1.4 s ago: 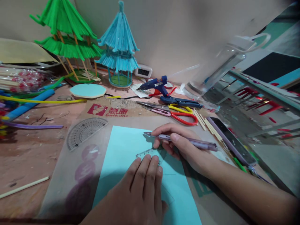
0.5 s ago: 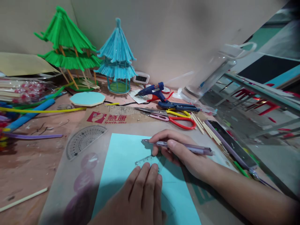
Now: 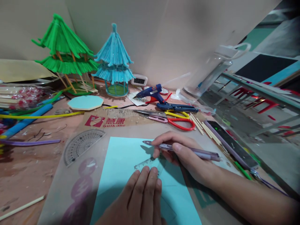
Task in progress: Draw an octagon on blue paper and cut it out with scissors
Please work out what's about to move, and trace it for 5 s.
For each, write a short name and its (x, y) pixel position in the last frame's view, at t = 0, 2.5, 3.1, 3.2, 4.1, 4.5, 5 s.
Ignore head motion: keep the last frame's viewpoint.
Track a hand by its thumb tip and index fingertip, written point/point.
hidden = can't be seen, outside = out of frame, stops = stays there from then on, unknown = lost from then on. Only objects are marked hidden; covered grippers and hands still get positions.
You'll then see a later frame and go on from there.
purple pen: (183, 150) (174, 136) (172, 134) (172, 133) (173, 134) (173, 134) (174, 137)
left hand: (159, 208)/(158, 180) (151, 207)/(160, 182) (154, 209)/(160, 181) (156, 210)/(160, 181) (165, 214)/(159, 180) (165, 213)/(158, 180) (162, 211)/(158, 179)
right hand: (171, 141)/(153, 143) (137, 138)/(145, 146) (139, 135)/(144, 145) (138, 135)/(144, 146) (137, 136)/(147, 145) (139, 137)/(147, 145) (140, 138)/(147, 146)

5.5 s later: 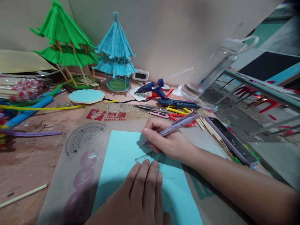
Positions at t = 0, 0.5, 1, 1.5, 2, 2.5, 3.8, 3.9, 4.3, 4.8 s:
purple pen: (172, 128) (172, 128) (173, 140) (173, 146) (172, 134) (175, 131) (178, 154) (180, 155) (179, 148) (183, 138)
left hand: (165, 205)/(160, 173) (165, 204)/(160, 174) (162, 204)/(161, 174) (162, 206)/(159, 176) (161, 202)/(158, 173) (164, 203)/(159, 173) (158, 203)/(159, 176) (158, 201)/(159, 174) (158, 205)/(160, 176) (160, 203)/(160, 174)
right hand: (138, 132)/(148, 139) (139, 131)/(148, 138) (137, 149)/(151, 150) (136, 152)/(150, 155) (139, 136)/(153, 143) (148, 131)/(161, 141) (136, 156)/(151, 156) (137, 155)/(153, 156) (141, 149)/(154, 152) (148, 143)/(160, 147)

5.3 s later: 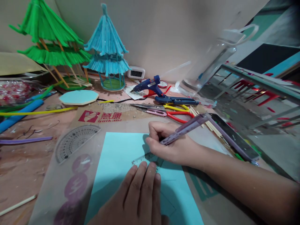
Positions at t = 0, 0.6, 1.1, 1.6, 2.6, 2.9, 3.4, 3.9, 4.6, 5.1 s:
purple pen: (179, 134) (177, 126) (171, 121) (191, 133) (189, 180) (182, 177) (176, 192) (177, 192) (177, 199) (179, 205)
clear triangular ruler: (148, 164) (148, 163) (157, 168) (164, 180) (152, 181) (146, 165) (143, 175) (150, 180) (150, 189) (144, 171)
light blue paper sheet: (143, 184) (143, 184) (143, 184) (143, 184) (145, 180) (144, 168) (138, 182) (140, 180) (133, 182) (133, 182)
left hand: (159, 212)/(158, 177) (162, 213)/(158, 177) (165, 208)/(160, 198) (156, 190)/(160, 184) (134, 149)/(132, 135) (121, 139)/(118, 132) (108, 139)/(111, 121) (106, 149)/(116, 131) (124, 196)/(135, 190) (146, 201)/(142, 170)
right hand: (149, 142)/(162, 144) (148, 133)/(161, 135) (149, 127)/(161, 128) (166, 126)/(162, 134) (162, 161)/(157, 159) (162, 170)/(150, 157) (159, 187)/(149, 176) (154, 204)/(153, 169) (154, 206)/(154, 180) (163, 191)/(155, 187)

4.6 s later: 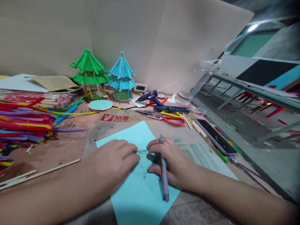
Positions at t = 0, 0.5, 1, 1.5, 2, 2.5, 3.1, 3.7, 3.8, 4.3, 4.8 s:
purple pen: (164, 166) (164, 168) (164, 169) (165, 165) (167, 159) (169, 163) (167, 160) (166, 161) (166, 161) (166, 161) (166, 158)
clear triangular ruler: (147, 159) (144, 150) (142, 150) (141, 149) (143, 148) (142, 148) (141, 146) stops
left hand: (132, 157)/(138, 160) (144, 164)/(143, 151) (144, 174)/(147, 162) (144, 172)/(146, 155) (143, 173)/(147, 164) (146, 179)/(152, 155) (142, 170)/(146, 154) (139, 167)/(146, 155) (138, 167)/(145, 154) (139, 168)/(147, 154) (134, 161)/(146, 155)
right hand: (149, 171)/(150, 155) (155, 163)/(150, 158) (154, 171)/(148, 160) (156, 160)/(151, 154) (157, 156)/(154, 152) (163, 158)/(153, 153) (159, 157)/(151, 153) (162, 157)/(153, 154) (163, 157)/(154, 154) (165, 157)/(154, 153) (160, 155)/(155, 156)

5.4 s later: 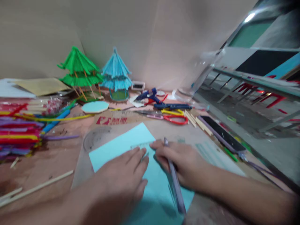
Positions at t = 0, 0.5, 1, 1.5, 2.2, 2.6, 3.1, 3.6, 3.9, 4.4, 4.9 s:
purple pen: (173, 175) (169, 163) (170, 165) (170, 169) (169, 168) (168, 167) (170, 167) stops
left hand: (147, 173)/(149, 158) (148, 178)/(146, 160) (149, 180)/(147, 159) (148, 174)/(149, 154) (149, 171)/(151, 154) (146, 170)/(150, 153) (150, 174)/(151, 153) (151, 175)/(151, 154) (152, 176)/(150, 154) (152, 178)/(151, 155) (159, 178)/(150, 153)
right hand: (162, 158)/(157, 156) (157, 156)/(154, 154) (157, 156)/(154, 155) (160, 156)/(155, 157) (159, 155)/(153, 153) stops

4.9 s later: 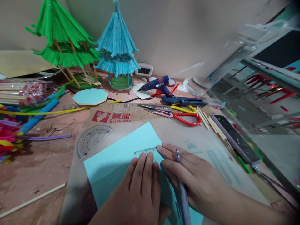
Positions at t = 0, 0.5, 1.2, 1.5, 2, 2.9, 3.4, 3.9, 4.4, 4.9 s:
purple pen: (182, 187) (184, 141) (172, 142) (171, 145) (176, 140) (176, 130) (176, 129) (173, 113) (177, 111) (224, 193)
clear triangular ruler: (148, 157) (148, 156) (145, 159) (144, 159) (145, 158) (148, 159) (149, 159) (152, 174) (152, 187) (151, 188)
light blue paper sheet: (142, 178) (142, 178) (142, 178) (142, 178) (142, 178) (142, 178) (142, 178) (142, 178) (145, 188) (146, 175)
left hand: (167, 201)/(157, 166) (168, 203)/(157, 167) (166, 200)/(157, 166) (167, 198)/(157, 166) (167, 197)/(157, 167) (160, 200)/(157, 166) (160, 199)/(157, 166) (163, 206)/(165, 188) (140, 162)/(138, 156) (116, 198)/(123, 159)
right hand: (172, 172)/(161, 166) (143, 141)/(147, 146) (134, 146)/(148, 148) (133, 146)/(149, 149) (139, 143)/(152, 146) (151, 140)/(163, 140) (151, 140)/(163, 140) (148, 129)/(161, 128) (149, 115)/(143, 112) (189, 183)/(173, 173)

